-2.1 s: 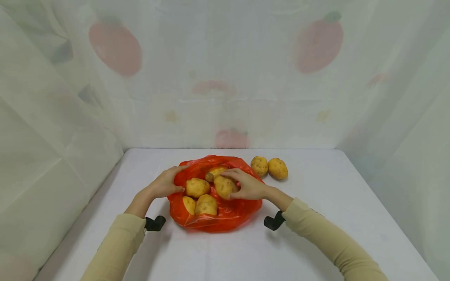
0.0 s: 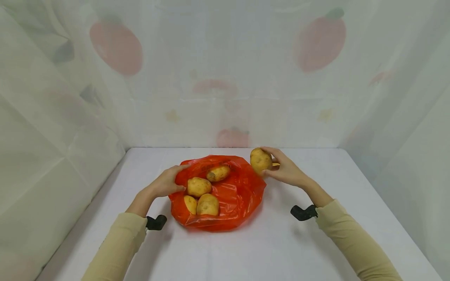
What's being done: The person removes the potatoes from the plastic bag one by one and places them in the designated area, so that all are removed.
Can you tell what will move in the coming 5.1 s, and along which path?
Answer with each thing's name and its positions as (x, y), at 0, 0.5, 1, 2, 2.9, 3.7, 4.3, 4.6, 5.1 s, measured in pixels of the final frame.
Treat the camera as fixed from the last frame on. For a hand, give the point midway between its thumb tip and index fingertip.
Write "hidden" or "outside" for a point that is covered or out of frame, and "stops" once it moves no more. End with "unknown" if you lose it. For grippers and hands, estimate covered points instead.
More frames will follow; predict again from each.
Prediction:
round speckled potato: (261, 161) (272, 160) (284, 158) (297, 165) (300, 174) (300, 181) stops
right hand: (257, 161) (269, 159) (280, 158) (294, 163) (298, 173) (297, 178) stops

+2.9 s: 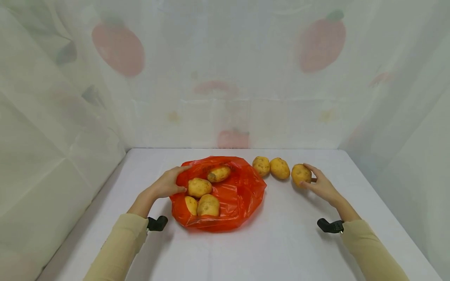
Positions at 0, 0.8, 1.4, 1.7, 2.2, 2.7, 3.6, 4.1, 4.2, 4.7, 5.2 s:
round speckled potato: (301, 175) (300, 181) stops
right hand: (298, 174) (297, 179) (296, 180) (296, 180) (296, 179) (298, 175) (277, 170) (257, 175) (252, 177) (232, 186) (219, 194)

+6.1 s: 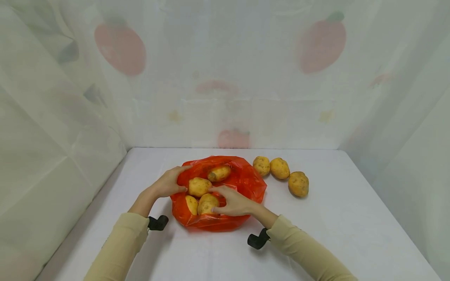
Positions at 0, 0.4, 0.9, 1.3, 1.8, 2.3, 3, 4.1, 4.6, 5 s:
plump yellow potato: (208, 205) (208, 206) (208, 207) (210, 206) (212, 203) (223, 193) (248, 180) (273, 181) (274, 186) (274, 188)
right hand: (204, 202) (202, 205) (202, 207) (202, 206) (206, 203) (217, 193) (244, 180) (269, 181) (270, 185) (270, 187)

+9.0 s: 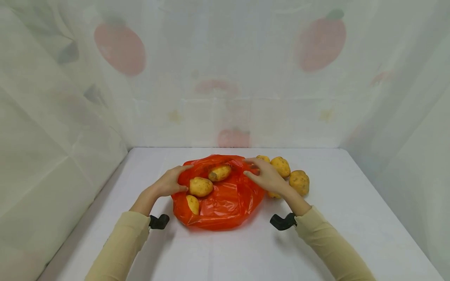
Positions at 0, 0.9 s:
right hand: (239, 168) (221, 164)

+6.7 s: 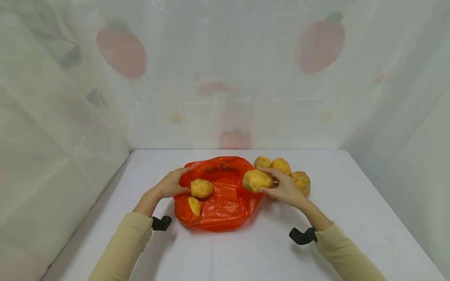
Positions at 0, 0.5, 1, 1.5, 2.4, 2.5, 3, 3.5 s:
oblong potato with a dark tip: (257, 181) (272, 189) (274, 201) (274, 209) stops
right hand: (255, 180) (270, 190) (272, 202) (271, 208) (267, 210) (267, 210) (266, 210) (270, 208)

